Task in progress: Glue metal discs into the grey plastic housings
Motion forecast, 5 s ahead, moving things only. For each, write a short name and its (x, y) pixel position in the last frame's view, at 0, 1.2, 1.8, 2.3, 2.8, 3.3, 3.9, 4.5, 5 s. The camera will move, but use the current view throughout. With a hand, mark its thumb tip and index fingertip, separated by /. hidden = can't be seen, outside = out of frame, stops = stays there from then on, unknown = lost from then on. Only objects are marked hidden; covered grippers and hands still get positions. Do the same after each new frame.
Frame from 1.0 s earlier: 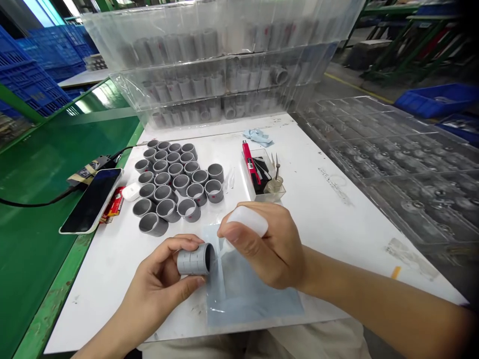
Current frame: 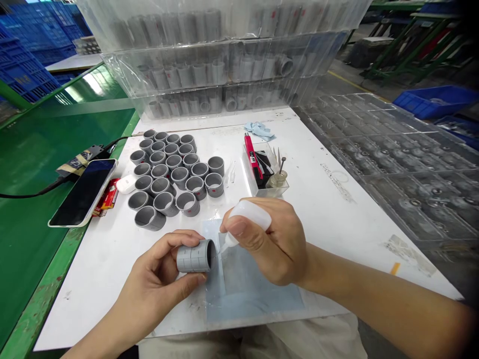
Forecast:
white glue bottle with long nozzle: (247, 219) (250, 211) (264, 210) (253, 212) (249, 214) (245, 217) (249, 210) (244, 211) (244, 208)
left hand: (201, 270)/(195, 244) (204, 269)/(196, 240) (199, 266)/(191, 249) (201, 259)/(199, 235) (202, 259)/(200, 236) (202, 261)/(199, 236) (199, 263)/(190, 261) (200, 266)/(192, 266) (199, 269)/(191, 250)
right hand: (228, 220)/(235, 249) (227, 213)/(235, 240) (249, 214)/(241, 240) (233, 217)/(236, 239) (231, 216)/(228, 233) (229, 215)/(225, 240) (234, 210)/(232, 234) (229, 207)/(224, 228) (235, 199)/(225, 228)

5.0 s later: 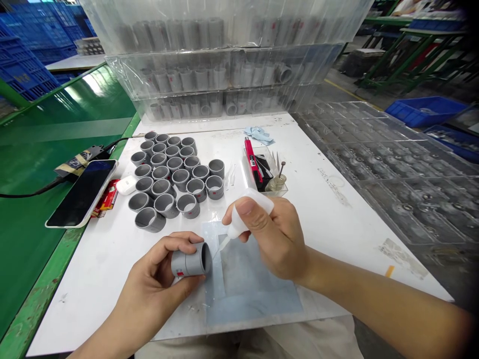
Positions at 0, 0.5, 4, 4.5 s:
white glue bottle with long nozzle: (249, 210) (238, 222) (304, 164) (304, 164)
round metal disc insert: hidden hidden (310, 232) (223, 241)
right hand: (238, 202)/(227, 230) (224, 217)/(219, 241) (329, 234)/(303, 231) (241, 247)/(231, 235)

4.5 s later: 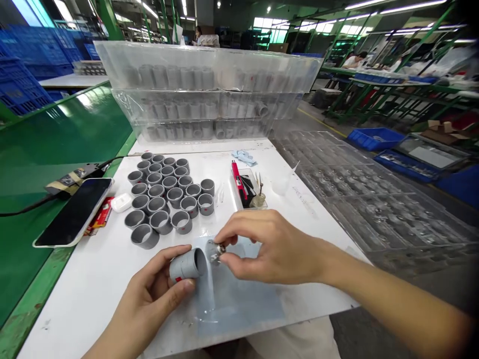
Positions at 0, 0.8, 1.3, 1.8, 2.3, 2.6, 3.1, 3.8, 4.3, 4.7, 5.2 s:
grey plastic housing: (187, 266) (184, 269) (184, 269) (184, 270) (179, 272) (180, 272) (181, 275) (185, 289) (188, 287) (193, 297) (201, 309)
round metal disc insert: (214, 251) (202, 262) (201, 264) (199, 263) (195, 269) (195, 270) (194, 272) (206, 281) (209, 279) (208, 299) (213, 309)
left hand: (194, 272)/(190, 249) (189, 280)/(185, 259) (190, 281)/(186, 260) (191, 281)/(186, 259) (180, 280)/(178, 275) (177, 279)/(180, 285) (184, 284)/(176, 288) (166, 304)/(188, 303) (178, 301)/(185, 290) (181, 298)/(200, 274) (178, 313)/(204, 288)
right hand: (229, 256)/(220, 245) (214, 265)/(208, 254) (213, 268)/(206, 256) (211, 270)/(202, 257) (207, 278)/(198, 268) (209, 276)/(201, 275) (214, 267)/(197, 270) (225, 291)/(209, 282) (218, 287)/(209, 271) (215, 312)/(211, 296) (219, 309)/(219, 310)

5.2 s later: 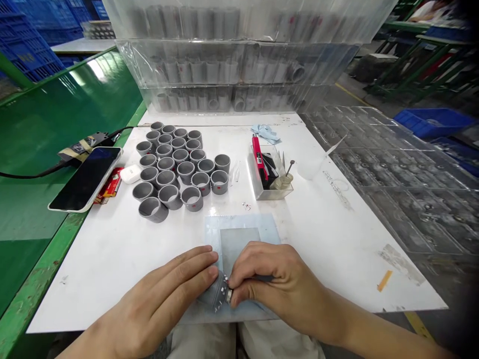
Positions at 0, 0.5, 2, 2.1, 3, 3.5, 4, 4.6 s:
grey plastic housing: (210, 289) (207, 272) (220, 243) (220, 243) (222, 247) (236, 273) (233, 268) (234, 268)
round metal disc insert: (224, 293) (220, 272) (226, 247) (226, 248) (228, 252) hidden hidden hidden
thin metal rod tool: (289, 170) (289, 170) hidden (294, 199) (292, 174) (291, 167) (277, 199) (251, 257)
left hand: (185, 289)/(214, 270) (196, 280)/(210, 250) (226, 252)/(216, 213) (226, 254)/(216, 212) (225, 258)/(218, 217) (217, 272)/(239, 246) (217, 269)/(236, 240) (219, 269)/(236, 241)
right hand: (230, 294)/(230, 295) (229, 273)/(227, 271) unknown

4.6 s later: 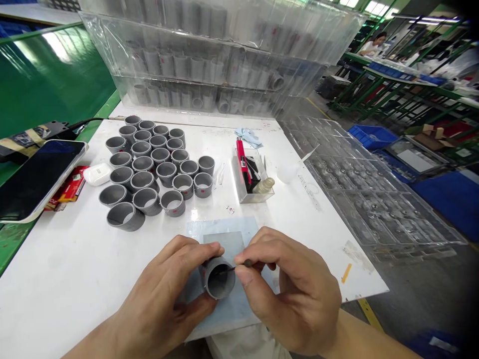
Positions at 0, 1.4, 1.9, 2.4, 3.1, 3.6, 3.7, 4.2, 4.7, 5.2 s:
white glue bottle with long nozzle: (288, 171) (288, 171) (310, 162) (320, 157) (385, 219) (259, 235) (257, 240) (246, 228) (232, 228) (229, 225)
grey plastic housing: (218, 277) (188, 273) (16, 336) outside hidden hidden hidden hidden hidden hidden
grey plastic housing: (125, 216) (125, 216) (125, 216) (125, 216) (170, 250) (168, 257) (168, 259) (169, 263) (170, 268) (170, 268)
thin metal rod tool: (236, 266) hidden hidden hidden hidden (276, 173) stops
left hand: (201, 278)/(220, 248) (181, 278)/(203, 241) unknown
right hand: (241, 271)/(236, 269) (294, 171)/(304, 160) (299, 163)/(299, 169) (311, 159)/(313, 150) (300, 201)/(335, 167) (246, 247)/(223, 238) (239, 254)/(220, 242) (233, 231)/(214, 244) (219, 227)/(211, 247) (217, 225)/(212, 251)

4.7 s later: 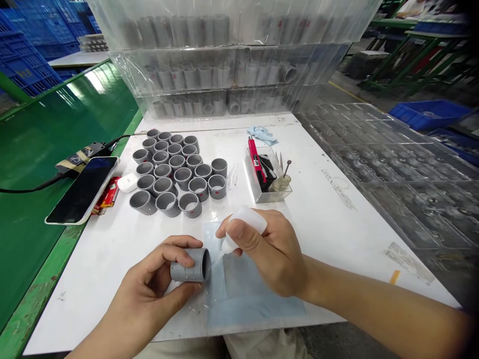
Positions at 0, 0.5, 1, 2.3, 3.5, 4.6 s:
white glue bottle with long nozzle: (244, 226) (241, 224) (244, 222) (247, 224) (252, 218) (258, 218)
left hand: (198, 278)/(189, 270) (199, 279)/(189, 270) (199, 278)/(189, 269) (194, 267)/(194, 244) (198, 270)/(193, 242) (187, 259)/(190, 244)
right hand: (229, 224)/(225, 245) (228, 223)/(226, 250) (227, 219)/(223, 239) (233, 221)/(227, 242) (238, 216)/(236, 241) (246, 213)/(239, 241)

